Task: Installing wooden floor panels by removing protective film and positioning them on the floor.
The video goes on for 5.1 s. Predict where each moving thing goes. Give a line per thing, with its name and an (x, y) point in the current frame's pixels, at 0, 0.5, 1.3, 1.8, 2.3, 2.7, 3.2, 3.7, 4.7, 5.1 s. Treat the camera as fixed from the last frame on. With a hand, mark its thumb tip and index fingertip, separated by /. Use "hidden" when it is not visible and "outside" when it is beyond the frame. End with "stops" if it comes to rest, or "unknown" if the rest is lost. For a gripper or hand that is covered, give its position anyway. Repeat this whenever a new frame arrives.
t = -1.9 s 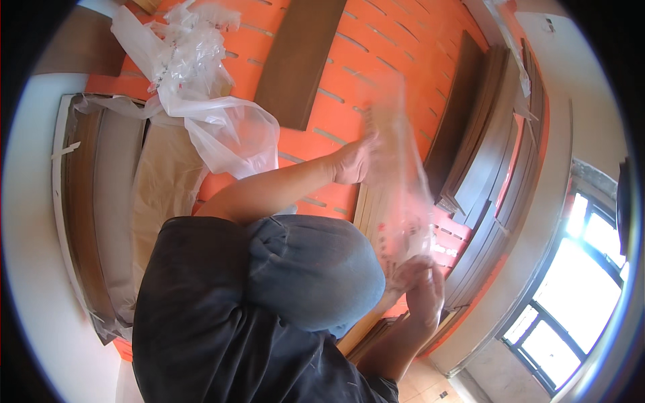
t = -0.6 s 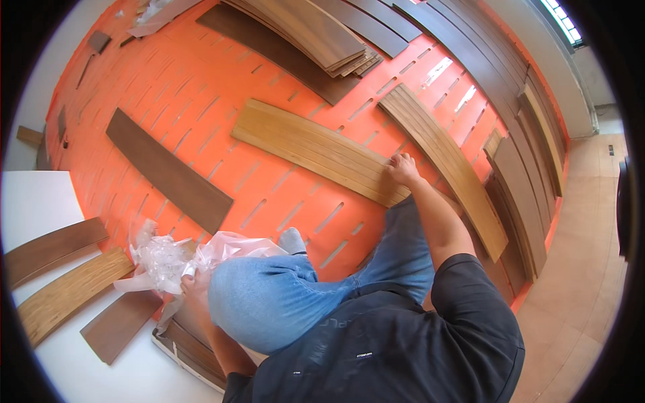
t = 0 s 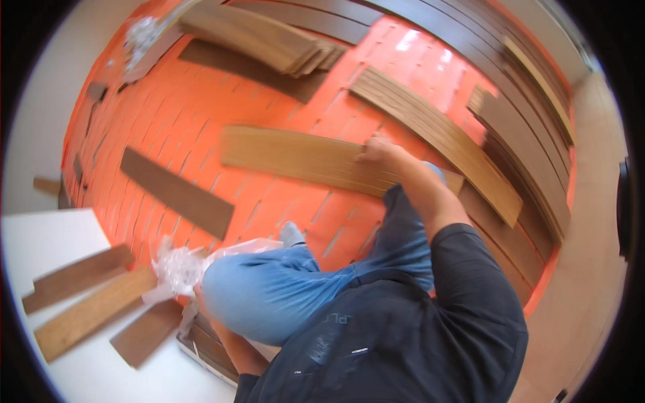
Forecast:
brown wooden floor plank: (328, 163) (367, 155) (461, 139) (461, 147) (381, 148) stops
white translucent packing sheet: (245, 249) (245, 249) (245, 249) (245, 249) (236, 243) (220, 211) (213, 222) (172, 243) stops
brown wooden floor plank: (210, 349) (210, 349) (210, 349) (210, 349) (210, 349) (210, 349) (210, 349) (256, 384) (254, 351) (266, 332)
left hand: (205, 265)/(202, 261) (238, 229)/(237, 225) (297, 164)/(299, 164) (330, 139)/(334, 141) (210, 234)/(209, 215) (227, 227)/(205, 220) (238, 225)/(235, 219) (207, 337)/(208, 336) (237, 289)/(231, 287) (257, 326)/(250, 332)
right hand: (358, 162)/(369, 148) (373, 158)/(369, 142) (477, 170)/(476, 159) (459, 178)/(468, 164) (317, 178)/(314, 146) (269, 193)/(263, 188) (252, 210)/(247, 193) (337, 162)/(337, 152) (344, 191)/(339, 179) (354, 206)/(348, 193)

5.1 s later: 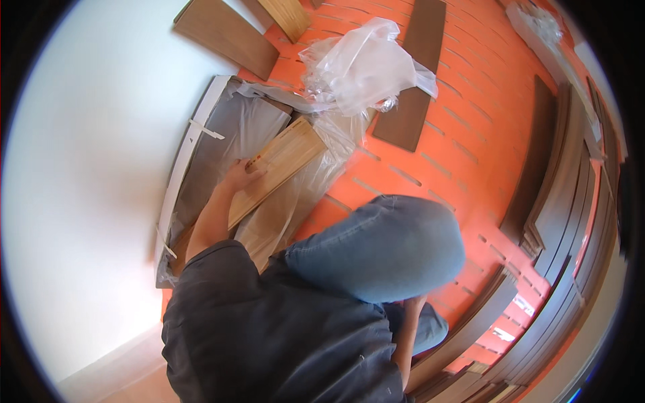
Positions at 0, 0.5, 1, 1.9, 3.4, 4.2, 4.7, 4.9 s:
brown wooden floor plank: (257, 183) (268, 177) hidden (445, 195) (449, 247) (467, 270) stops
left hand: (263, 172)/(250, 160) (252, 142)/(242, 146) unknown
right hand: (411, 276)/(421, 267) (410, 273)/(417, 269) (418, 276)/(424, 273) (444, 340)/(452, 330) (429, 362)/(435, 354) (429, 371)/(432, 362) (435, 371)/(436, 360) (437, 370)/(436, 361)

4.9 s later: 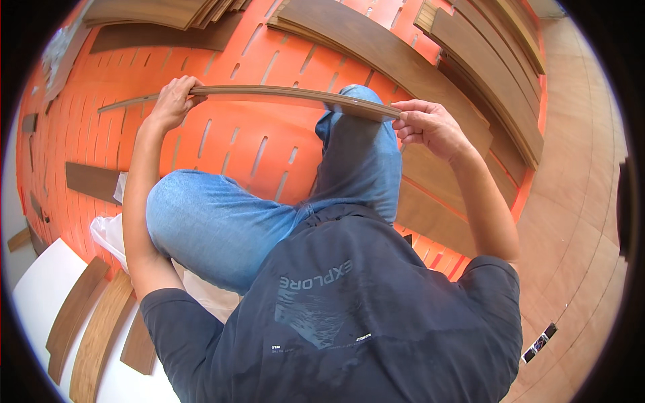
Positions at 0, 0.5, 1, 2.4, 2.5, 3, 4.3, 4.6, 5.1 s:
brown wooden floor plank: (262, 92) (261, 91) (258, 92) (255, 89) (255, 89) (254, 92) (202, 116) (214, 118) (226, 117)
clear protective film: hidden hidden hidden hidden hidden (387, 115) (327, 92) (322, 95) (311, 94)
left hand: (202, 97)/(199, 91) (202, 96)/(200, 91) (203, 94)/(201, 89) (203, 89)/(200, 84) (204, 89)/(201, 84) (206, 91)/(196, 84) (200, 92)/(185, 98) (224, 97)/(214, 79) (258, 117)/(246, 93)
right hand: (404, 111)/(393, 108) (410, 114)/(406, 108) (402, 113)/(404, 111) (401, 111)/(402, 107) (401, 111)/(402, 108) (392, 128)/(392, 127) (324, 93)/(337, 93) (320, 95)/(332, 90) (309, 101)/(320, 101)

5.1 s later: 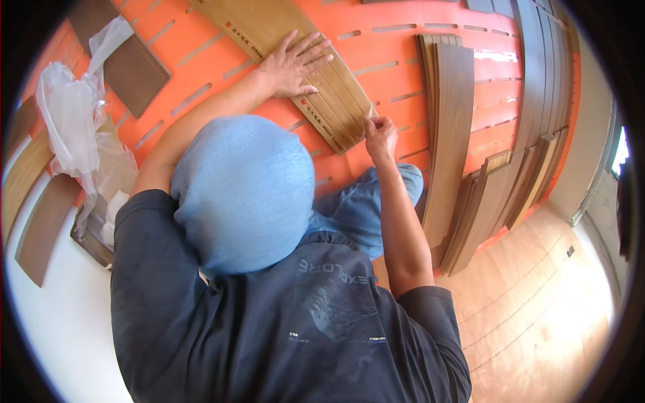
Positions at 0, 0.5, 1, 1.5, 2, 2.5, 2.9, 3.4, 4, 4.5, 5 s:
brown wooden floor plank: (287, 55) (297, 53) (294, 49) (294, 50) (289, 37) (285, 25) (306, 32) (304, 36) (306, 34) (276, 24) (276, 24)
clear protective film: (372, 113) (353, 104) (353, 99) (354, 92) (342, 98) (345, 95) (381, 116) (362, 103) (307, 119) (344, 110) (325, 73)
left hand: (316, 88)/(329, 56) (314, 86)/(329, 55) (314, 82)/(329, 51) (303, 74)/(313, 44) unknown
right hand: (366, 118)/(371, 124) (350, 126)/(355, 131) (352, 118)/(366, 119) (349, 104)/(357, 113) (338, 97)/(335, 99) (352, 101)/(355, 107) (397, 118)/(391, 126) (349, 131)/(352, 141) (303, 205)/(311, 211) (424, 128)/(415, 141) (312, 63)/(328, 68)

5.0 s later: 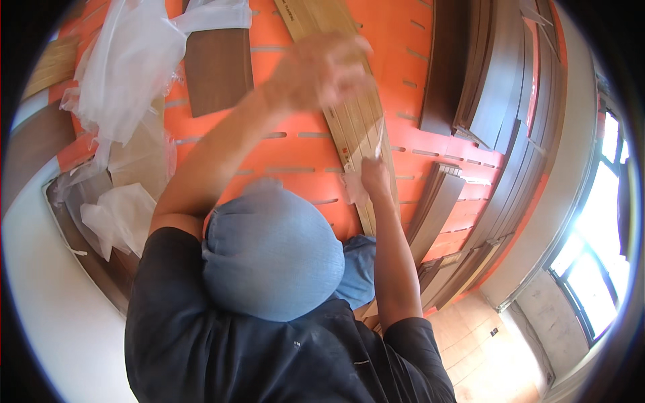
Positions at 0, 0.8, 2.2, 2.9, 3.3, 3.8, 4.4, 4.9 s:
brown wooden floor plank: (348, 106) hidden (352, 123) (351, 121) (358, 110) stops
clear protective film: (363, 166) (352, 138) (351, 113) (335, 114) (341, 107) (324, 90) (383, 78) (369, 96)
right hand: (360, 155)/(365, 161) (353, 168)/(355, 180) (350, 94)/(348, 96) (333, 82)/(336, 89) (347, 89)/(341, 101) (307, 70)/(309, 83) (367, 128)/(364, 121) (377, 92)/(369, 87)

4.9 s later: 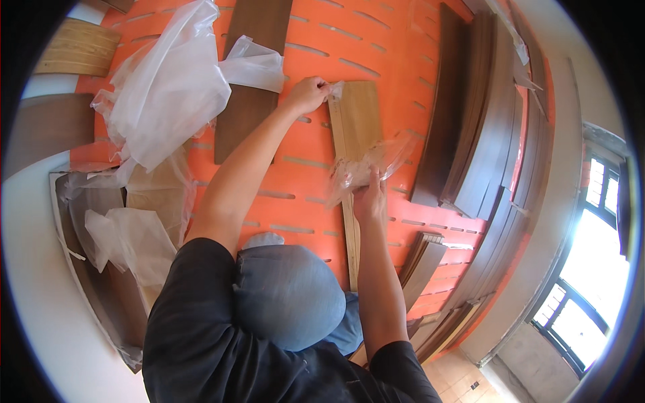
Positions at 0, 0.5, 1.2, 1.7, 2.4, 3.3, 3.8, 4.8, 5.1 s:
clear protective film: (368, 169) (363, 167) (357, 166) (357, 161) (353, 179) (369, 159) stops
left hand: (336, 89)/(327, 92) (331, 61)/(322, 59) (313, 85)/(311, 86) (333, 178)/(328, 166) (361, 194)/(370, 173) (367, 82)/(355, 77) (365, 78)/(358, 77) stops
right hand: (376, 166)/(369, 160) (360, 170)/(351, 170) (356, 170)/(348, 172) (361, 167)/(353, 157) (344, 187)/(352, 163) (364, 172)/(374, 164) stops

